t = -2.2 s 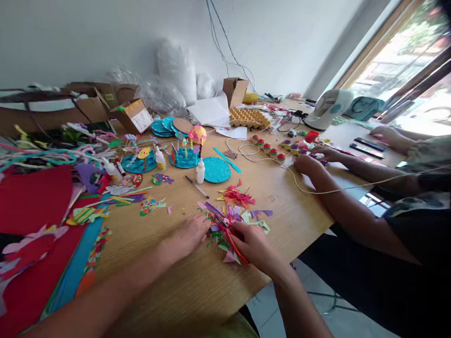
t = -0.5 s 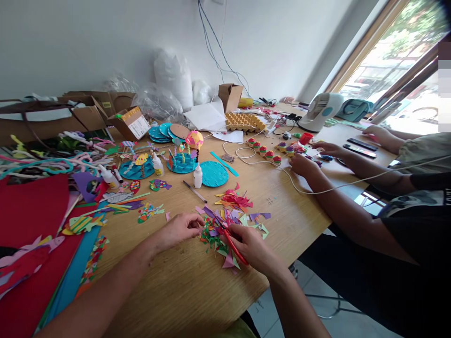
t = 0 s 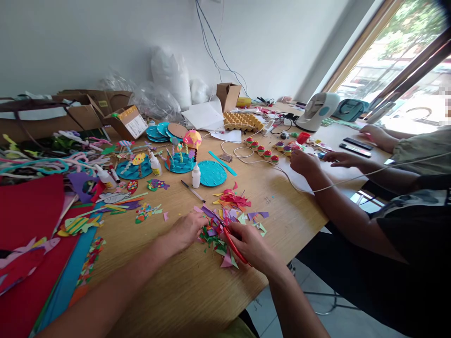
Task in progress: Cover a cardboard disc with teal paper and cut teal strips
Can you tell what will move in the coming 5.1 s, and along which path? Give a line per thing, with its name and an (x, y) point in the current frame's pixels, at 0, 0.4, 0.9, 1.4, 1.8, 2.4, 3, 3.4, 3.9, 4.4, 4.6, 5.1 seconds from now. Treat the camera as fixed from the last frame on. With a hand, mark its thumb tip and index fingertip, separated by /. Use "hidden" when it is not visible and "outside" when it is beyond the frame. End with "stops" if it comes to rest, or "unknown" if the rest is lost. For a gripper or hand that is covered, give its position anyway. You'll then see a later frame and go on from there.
red-handled scissors: (230, 238) (229, 239) (228, 221) (221, 213) (224, 211) (212, 209) (206, 239) (203, 244) (203, 244) (207, 243) (214, 242) (209, 216)
small green paper scrap: hidden hidden (206, 222) (209, 219) (211, 219) (201, 219) (186, 212) (190, 214) (196, 216) (197, 215) (197, 216) (198, 222)
left hand: (210, 232)/(211, 227) (211, 231)/(213, 224) (207, 223)/(205, 222) (208, 225)/(210, 219) (210, 224)/(215, 223) (203, 224)/(201, 233) (187, 215)/(188, 224) (189, 215)/(188, 228) (194, 216)/(193, 228) (198, 218)/(195, 231) (198, 219)/(196, 231) (201, 224)/(199, 236)
right hand: (223, 233)/(232, 244) (222, 233)/(231, 245) (218, 227)/(220, 223) (217, 219)/(216, 214) (217, 217)/(218, 213) (204, 220)/(205, 213) (201, 234)/(208, 243) (200, 236)/(207, 244) (204, 237)/(208, 243) (207, 239)/(213, 248) (206, 236)/(214, 247) (202, 222)/(201, 218)

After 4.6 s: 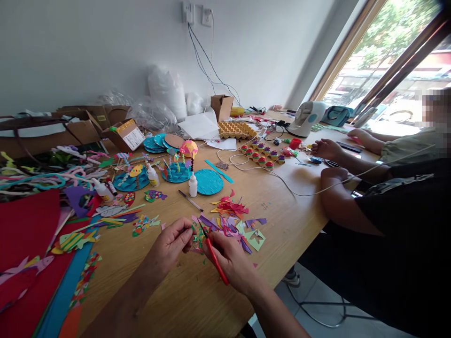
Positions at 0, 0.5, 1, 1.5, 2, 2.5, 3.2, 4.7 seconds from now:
red-handled scissors: (212, 252) (206, 226) (205, 224) (212, 218) (214, 219) (208, 221) (206, 222) (214, 246)
left hand: (195, 229)/(193, 241) (198, 234)/(196, 246) (196, 236)/(197, 244) (197, 225)/(198, 230) (195, 229)/(196, 234) (194, 229)/(197, 230) (193, 229)/(197, 230) (188, 223)/(189, 230)
right hand: (204, 246)/(213, 257) (200, 232)/(199, 228) (198, 230)/(200, 227) (196, 223)/(203, 220) (202, 226)/(204, 222) (199, 229)/(199, 222) (198, 226)/(201, 224) (207, 245)/(215, 251)

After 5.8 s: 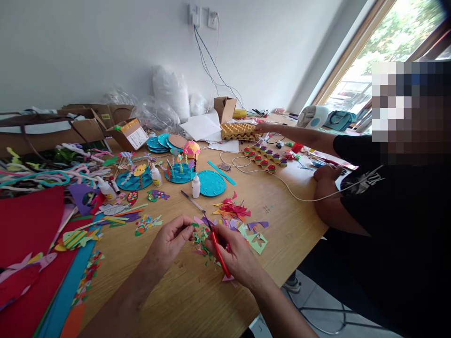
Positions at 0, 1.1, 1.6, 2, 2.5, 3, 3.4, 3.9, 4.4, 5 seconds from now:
red-handled scissors: (216, 244) (215, 256) (219, 253) (221, 230) (204, 226) (207, 221) (208, 227) (186, 251) (189, 251) (171, 285)
small green paper scrap: (195, 225) (202, 227) (201, 228) (199, 232) (199, 233) (193, 233) (172, 235) (95, 255) hidden hidden
left hand: (194, 226)/(197, 234) (200, 229)/(201, 238) (201, 230)/(201, 237) (199, 233)/(201, 242) (200, 236)/(203, 244) (194, 235)/(194, 242) (169, 234)/(169, 239) (91, 258)/(90, 268) unknown
right hand: (206, 243)/(215, 248) (210, 250)/(221, 260) (211, 247)/(222, 259) (206, 241)/(211, 232) (201, 233)/(202, 230) (193, 235)/(200, 226) (196, 238)/(201, 232) (178, 254)/(182, 255) (180, 253)/(184, 255) (175, 285)/(178, 286)

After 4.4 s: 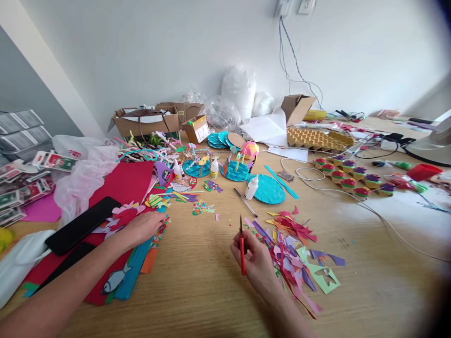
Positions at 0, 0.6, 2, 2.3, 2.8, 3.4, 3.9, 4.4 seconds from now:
red-handled scissors: (242, 247) (219, 270) (219, 269) (218, 268) (222, 266) (222, 266) (251, 261) (278, 271)
small pink paper scrap: (217, 217) (217, 217) (219, 219) (220, 219) (253, 216) (253, 215) (256, 217) (269, 221)
right hand: (233, 246)/(236, 248) (222, 271)/(225, 274) (220, 274)/(223, 273) (220, 274)/(223, 274) (222, 271)/(227, 271) (222, 272)/(228, 272) (241, 255)/(248, 268) (263, 252)/(268, 272)

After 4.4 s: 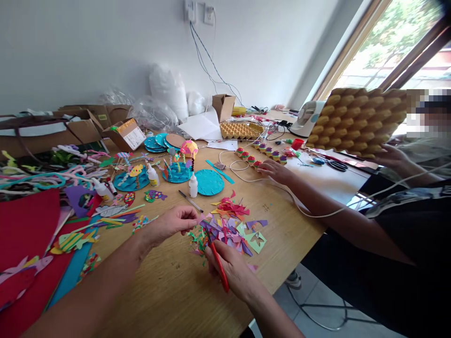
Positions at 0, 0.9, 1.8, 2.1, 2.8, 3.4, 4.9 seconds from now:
red-handled scissors: (217, 259) (228, 256) (218, 236) (209, 225) (211, 240) (207, 262) (212, 262)
small pink paper scrap: (201, 218) (164, 230) (187, 233) (192, 236) (188, 233) (188, 231) (192, 235)
left hand: (203, 222)/(197, 227) (167, 223)/(162, 229) (191, 231)/(187, 235) (198, 236)/(188, 238) (190, 232)/(189, 238) (193, 230)/(191, 236) (197, 232)/(194, 241)
right hand: (203, 248)/(211, 264) (216, 245)/(218, 263) (200, 245)/(208, 238) (191, 235)/(199, 227) (203, 239)/(209, 245) (198, 256)/(205, 268) (201, 254)/(207, 270)

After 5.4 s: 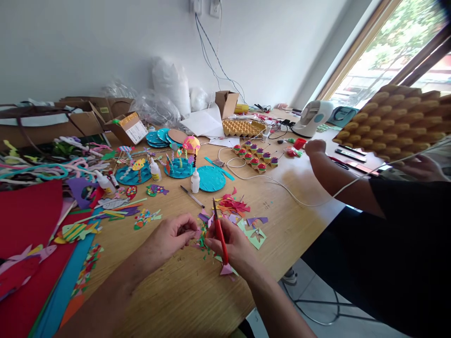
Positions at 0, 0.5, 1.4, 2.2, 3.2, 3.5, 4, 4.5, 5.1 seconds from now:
red-handled scissors: (219, 231) (223, 220) (225, 217) (217, 221) (207, 255) (208, 257) (208, 258) (208, 259) (209, 264)
small pink paper scrap: (199, 231) (200, 224) (202, 224) (197, 227) (194, 223) (195, 225) (195, 226) (194, 228) (195, 232)
left hand: (199, 234)/(198, 237) (197, 220)/(199, 221) (202, 231)/(204, 233) (198, 229)/(198, 235) (194, 223)/(192, 229) (196, 226)/(192, 232) (195, 227)/(193, 233) (193, 231)/(195, 233) (194, 236)/(193, 239)
right hand: (201, 242)/(211, 237) (204, 226)/(211, 223) (208, 218)/(212, 215) (200, 228)/(207, 221) (201, 250)/(209, 260) (203, 251)/(212, 263) (203, 252)/(212, 265) (201, 253)/(211, 267) (202, 257)/(212, 273)

